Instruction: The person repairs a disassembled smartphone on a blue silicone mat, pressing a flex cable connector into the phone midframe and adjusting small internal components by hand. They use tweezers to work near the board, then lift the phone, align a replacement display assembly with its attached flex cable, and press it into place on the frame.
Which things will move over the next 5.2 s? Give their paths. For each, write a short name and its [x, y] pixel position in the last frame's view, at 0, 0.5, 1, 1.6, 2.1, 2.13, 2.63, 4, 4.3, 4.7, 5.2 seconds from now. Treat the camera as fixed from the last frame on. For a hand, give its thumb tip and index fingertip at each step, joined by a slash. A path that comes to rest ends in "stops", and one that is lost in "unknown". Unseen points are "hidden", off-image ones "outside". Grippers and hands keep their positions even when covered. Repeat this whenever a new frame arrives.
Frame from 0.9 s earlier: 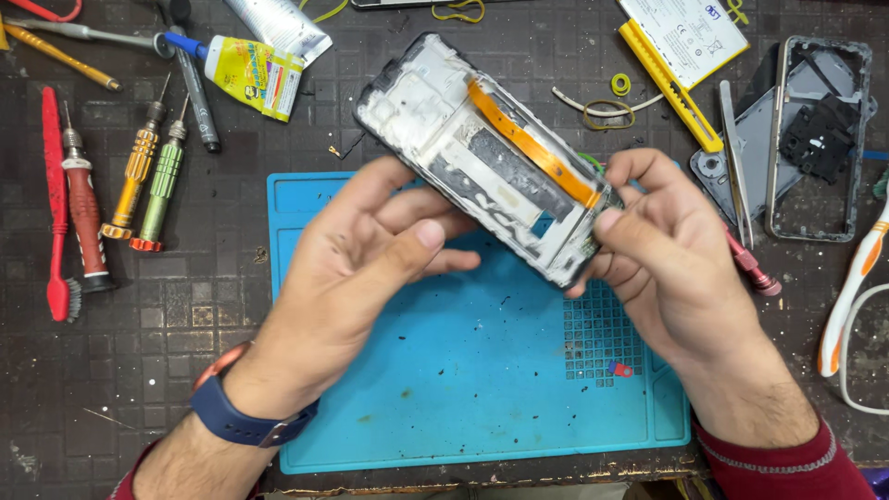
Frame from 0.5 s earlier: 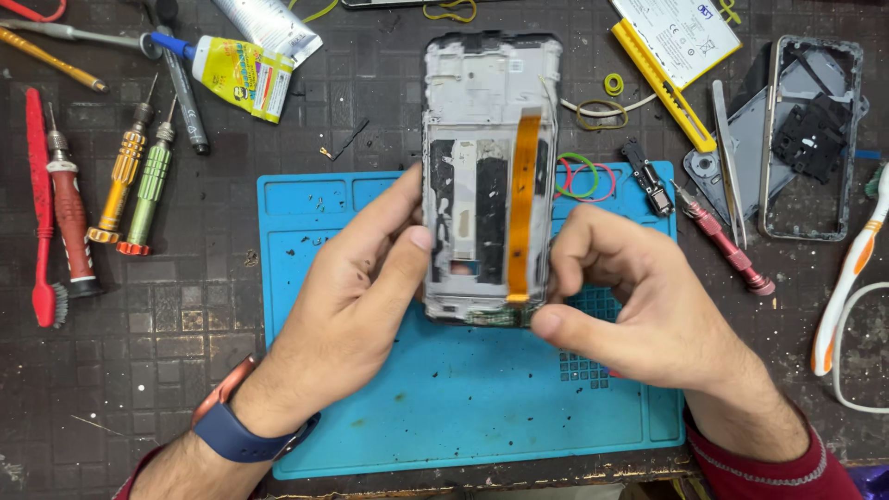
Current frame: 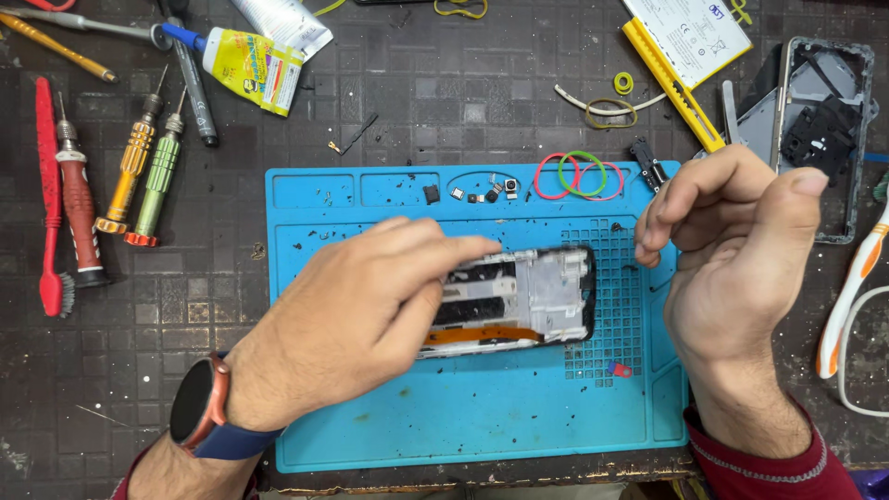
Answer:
display assembly with flex cable: hidden hidden hidden hidden hidden hidden hidden [388, 7] [417, 32] [485, 91] [480, 285]
left hand: [430, 284]/[482, 242] [438, 288]/[477, 254] [430, 285]/[473, 260] [415, 230]/[435, 207] [408, 229]/[425, 205] [406, 228]/[423, 205] [418, 241]/[431, 222] outside outside [288, 37]/[292, 42] [486, 212]/[490, 179]
right hand: [824, 189]/[680, 239] [800, 182]/[656, 235] [769, 170]/[646, 233] [766, 159]/[648, 224] [766, 163]/[649, 227] [766, 163]/[649, 227] [771, 157]/[650, 224] [785, 180]/[650, 240] [787, 181]/[651, 240] [788, 157]/[655, 228] [550, 285]/[551, 298]

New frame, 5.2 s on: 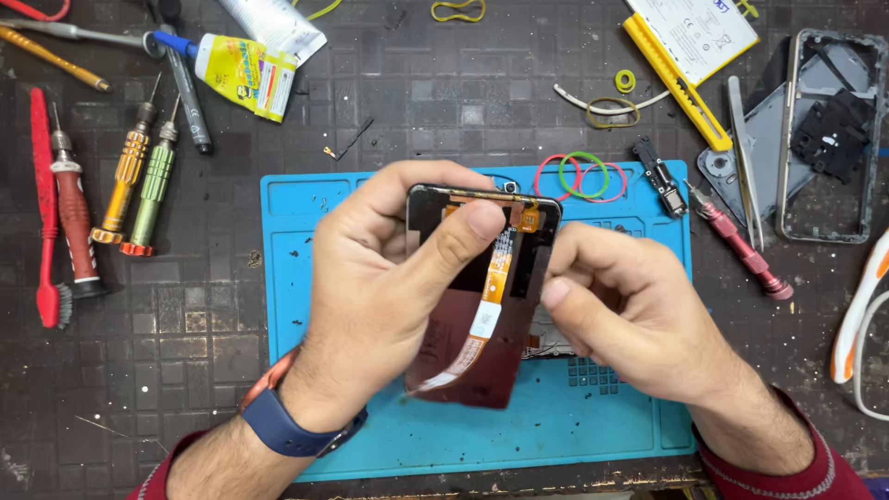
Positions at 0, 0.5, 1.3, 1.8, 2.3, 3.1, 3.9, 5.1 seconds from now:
display assembly with flex cable: [476, 294] [490, 321] [503, 317] [511, 306] [505, 312] [488, 309] [488, 303] [493, 301]
left hand: [481, 218]/[486, 184] [510, 259]/[509, 223] [530, 295]/[536, 220] [502, 280]/[534, 200] [505, 255]/[523, 201] [462, 222]/[460, 250] [403, 176]/[443, 231] [398, 190]/[471, 194]
right hand: [551, 291]/[552, 304] [598, 249]/[587, 253] [605, 257]/[608, 254] [621, 245]/[616, 248] [618, 243]/[611, 243] [579, 264]/[575, 248] [585, 259]/[572, 259] [545, 363]/[582, 366]

